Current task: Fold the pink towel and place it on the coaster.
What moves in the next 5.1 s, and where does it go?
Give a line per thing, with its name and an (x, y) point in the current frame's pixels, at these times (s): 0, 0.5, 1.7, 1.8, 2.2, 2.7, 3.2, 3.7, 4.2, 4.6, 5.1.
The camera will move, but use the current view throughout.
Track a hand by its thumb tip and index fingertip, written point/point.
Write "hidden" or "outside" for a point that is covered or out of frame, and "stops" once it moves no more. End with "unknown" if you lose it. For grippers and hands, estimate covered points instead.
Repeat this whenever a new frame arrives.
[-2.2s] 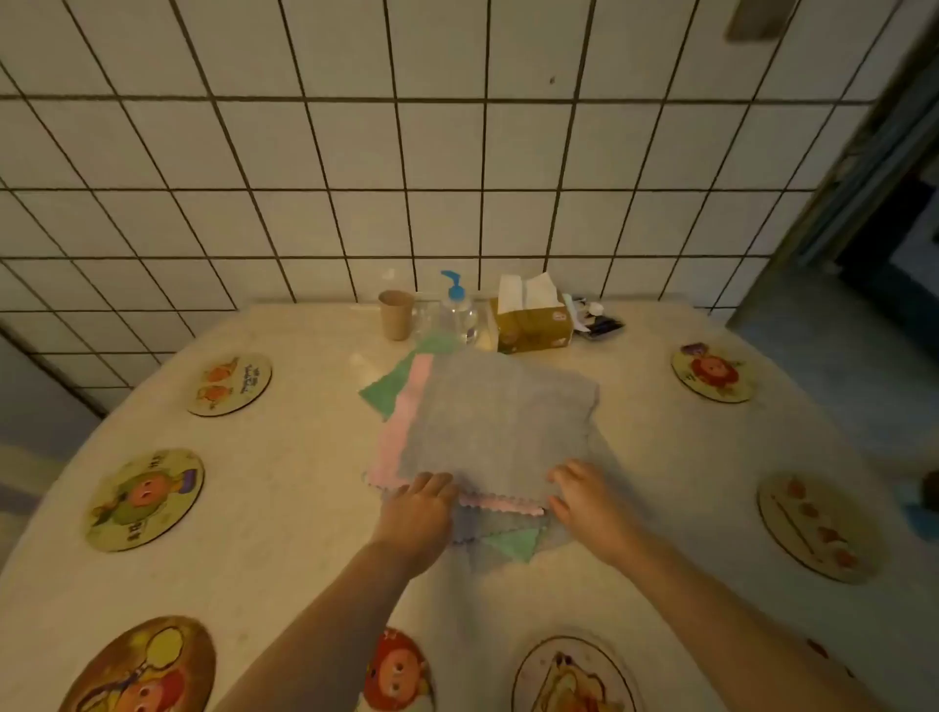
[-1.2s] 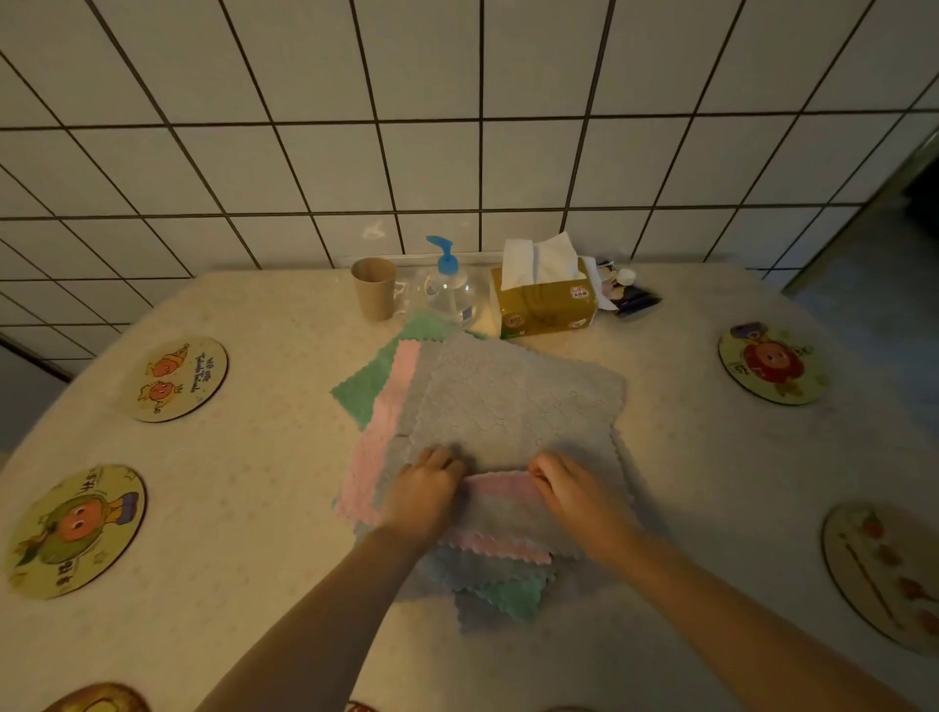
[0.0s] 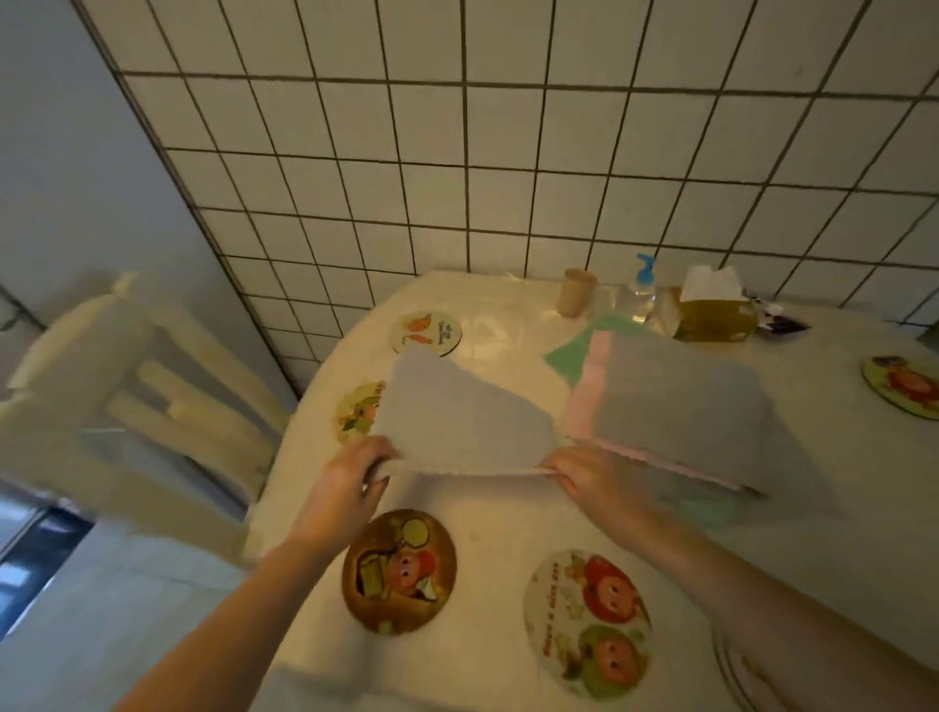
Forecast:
purple-pink and grey towel: (461, 423) (435, 534) (452, 501) (452, 497) (444, 504) (446, 502) (456, 521) (476, 580) (433, 534) stops
left hand: (388, 477)/(400, 457) (350, 612)/(360, 611) (368, 474)/(358, 477) (380, 480)/(366, 464) (415, 587)/(416, 544) (398, 565)/(379, 547) (497, 579)/(481, 548) (493, 635)/(488, 590) (401, 558)/(415, 570) (416, 562)/(398, 569) (428, 570)/(394, 579)
right hand: (550, 475)/(540, 468) (528, 590)/(530, 593) (525, 458)/(532, 458) (523, 461)/(528, 455) (510, 585)/(489, 562) (556, 596)/(513, 554) (531, 587)/(501, 580) (563, 564)/(504, 573) (459, 514)/(479, 519) (461, 517)/(478, 516) (451, 511)/(456, 482)

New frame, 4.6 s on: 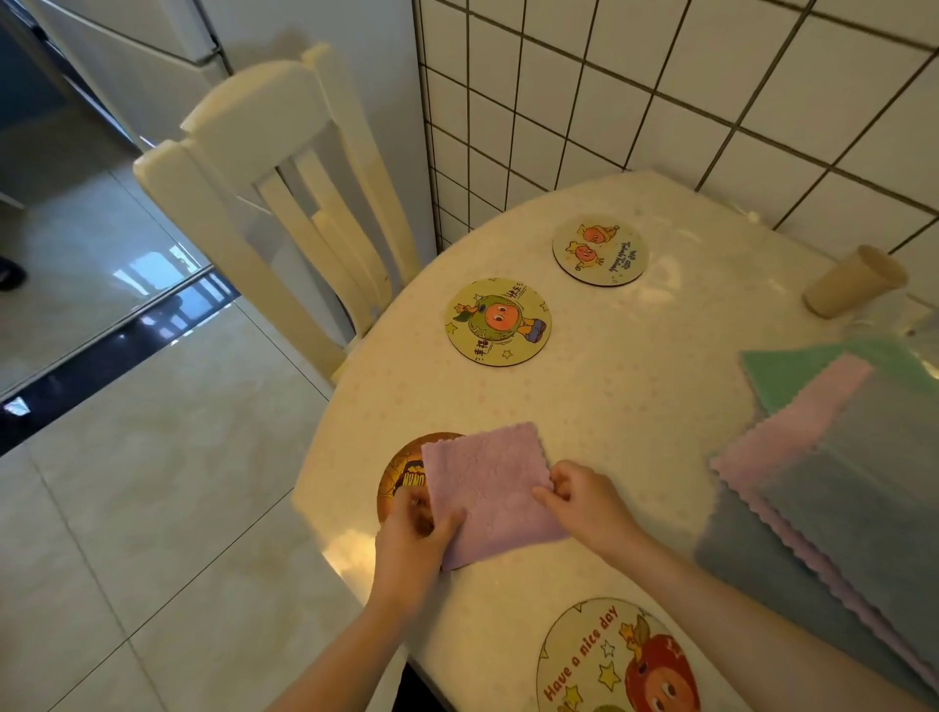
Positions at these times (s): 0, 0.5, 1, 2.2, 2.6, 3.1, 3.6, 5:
purple-pink and grey towel: (491, 493) (494, 492) (493, 490) (604, 252) stops
purple-pink and grey towel: (877, 506) (877, 506) (877, 506) (877, 506) (877, 506) (877, 506) (860, 504) (600, 403)
left hand: (462, 509)/(441, 503) (471, 523)/(433, 509) (485, 486)/(492, 467) (577, 210)/(568, 207) (587, 242)/(585, 234) (741, 471)/(748, 460) (866, 614)/(865, 600) (488, 423)/(515, 408)
right hand: (535, 489)/(554, 500) (526, 475)/(549, 445) (531, 471)/(541, 422) (641, 267)/(649, 267) (679, 296)/(681, 296) (834, 544)/(835, 534) (922, 702)/outside (701, 531)/(699, 534)

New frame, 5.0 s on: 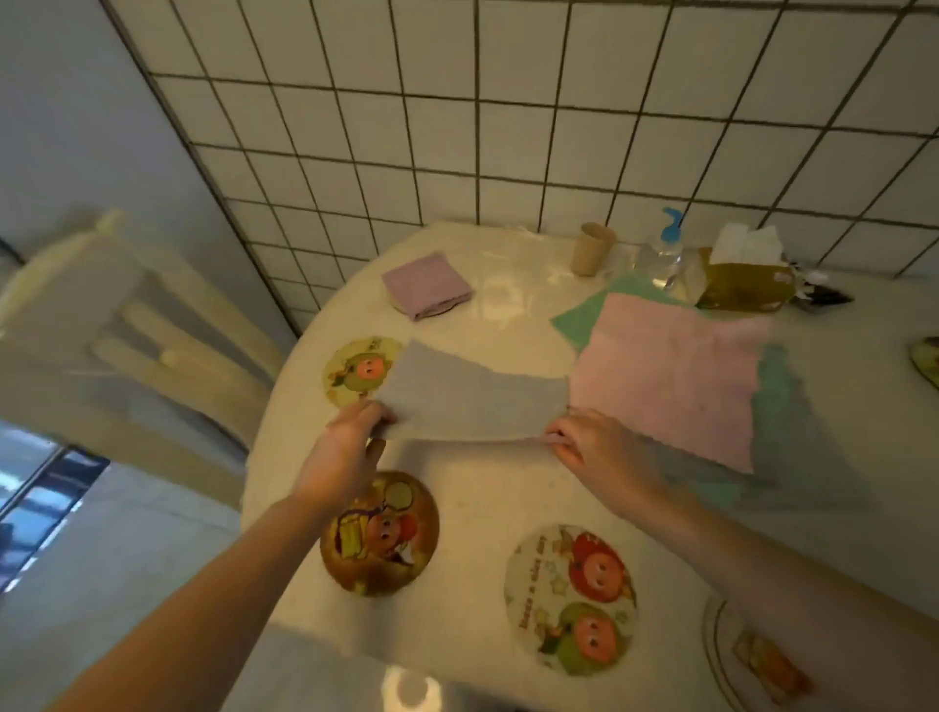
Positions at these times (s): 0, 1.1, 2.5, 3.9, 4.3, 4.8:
purple-pink and grey towel: (472, 401) (463, 501) (459, 482) (413, 548) (387, 507) (388, 499)
left hand: (378, 444)/(394, 423) (376, 443)/(371, 457) (367, 547)/(377, 507) (388, 595)/(407, 588) (346, 510)/(358, 529) (339, 495)/(330, 514)
right hand: (544, 439)/(548, 443) (543, 448)/(546, 447) (532, 560)/(488, 511) (487, 588)/(438, 563) (420, 487)/(431, 498) (422, 475)/(436, 481)

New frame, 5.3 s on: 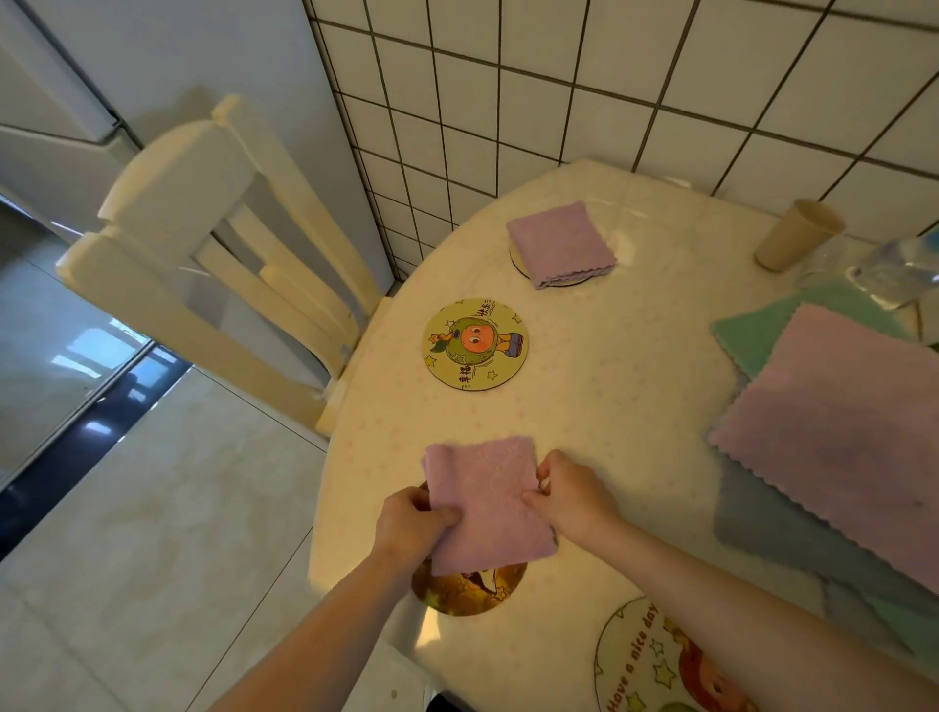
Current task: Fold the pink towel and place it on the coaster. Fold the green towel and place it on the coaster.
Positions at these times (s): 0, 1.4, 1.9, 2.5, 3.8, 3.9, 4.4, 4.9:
purple-pink and grey towel: (487, 504) (472, 343) (463, 328) (468, 342) stops
green and pink towel: (848, 433) (848, 433) (848, 433) (849, 432) (749, 352) (677, 397) (565, 561) (571, 527)
left hand: (459, 511)/(445, 505) (443, 312)/(449, 303) (535, 355)/(545, 337) (814, 534)/(829, 518) (683, 318)/(700, 292) (582, 401)/(603, 372) (448, 615)/(451, 614) (488, 469)/(471, 485)
right hand: (526, 486)/(540, 475) (520, 359)/(520, 354) (651, 419)/(647, 407) (921, 625)/(936, 599) outside (903, 495)/(906, 485) outside (695, 517)/(695, 517)

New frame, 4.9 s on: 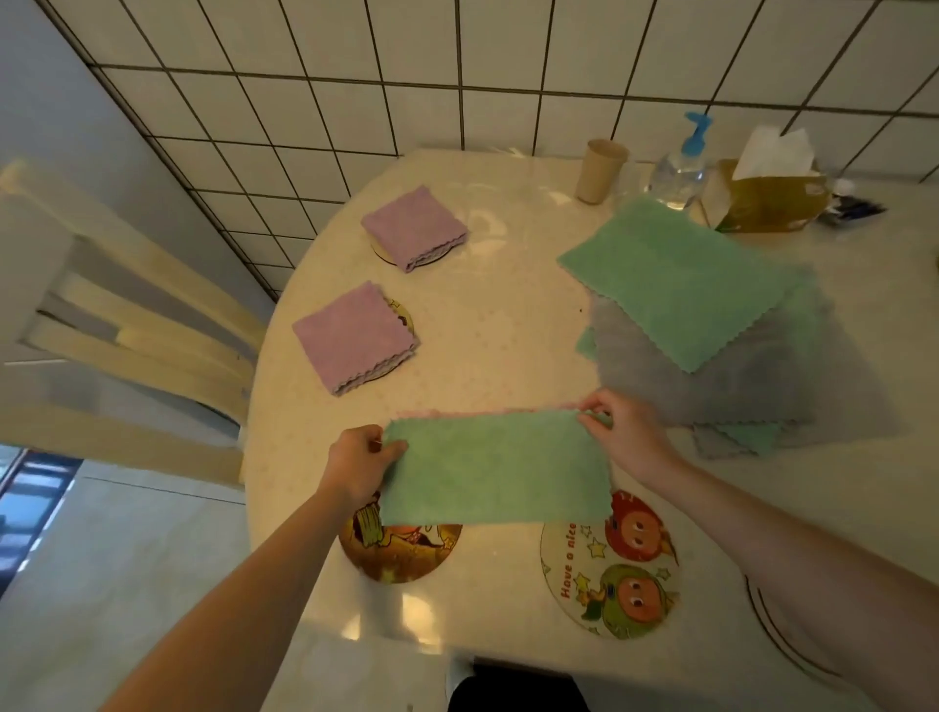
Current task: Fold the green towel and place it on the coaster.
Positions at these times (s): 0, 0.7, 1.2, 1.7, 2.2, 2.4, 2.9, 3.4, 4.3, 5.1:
green and pink towel: (496, 467) (497, 464) (495, 462) (497, 443) (492, 442) (491, 441) (491, 456) (529, 531) (487, 482) (494, 485)
left hand: (403, 440)/(391, 460) (413, 426)/(398, 404) (415, 425)/(403, 407) (411, 413)/(407, 381) (440, 536)/(444, 486) (403, 542)/(398, 482) (525, 548)/(520, 484) (540, 617)/(541, 562) (450, 498)/(441, 510) (475, 526)/(466, 534)
right hand: (578, 413)/(578, 413) (569, 409)/(570, 395) (564, 415)/(570, 401) (590, 401)/(577, 380) (609, 521)/(548, 478) (610, 530)/(551, 486) (592, 537)/(548, 524) (635, 526)/(563, 526) (516, 454)/(524, 451) (489, 438)/(487, 423)

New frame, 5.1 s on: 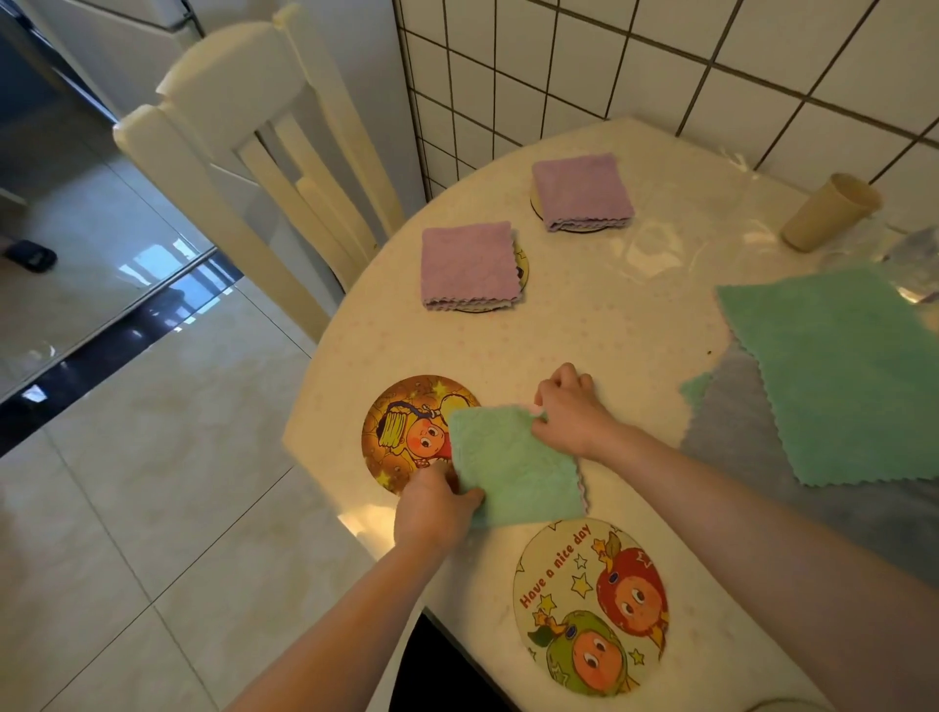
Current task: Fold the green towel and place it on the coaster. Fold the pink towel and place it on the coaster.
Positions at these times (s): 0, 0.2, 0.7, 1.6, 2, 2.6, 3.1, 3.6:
green and pink towel: (516, 465) (512, 458) (421, 435) (435, 434) (421, 414) stops
green and pink towel: (844, 374) (844, 374) (844, 374) (844, 374) (844, 374) (862, 371) (847, 304) (776, 360)
left hand: (477, 487)/(465, 488) (471, 487)/(447, 484) (375, 457)/(355, 444) (417, 407)/(407, 375) (624, 462)/(625, 435) (770, 411)/(800, 365) (777, 276)/(778, 262) (682, 343)/(696, 325)
right hand: (537, 420)/(543, 406) (539, 411)/(541, 401) (457, 378)/(463, 370) (538, 387)/(545, 373) (768, 468)/(767, 462) (844, 435)/(840, 432) outside outside

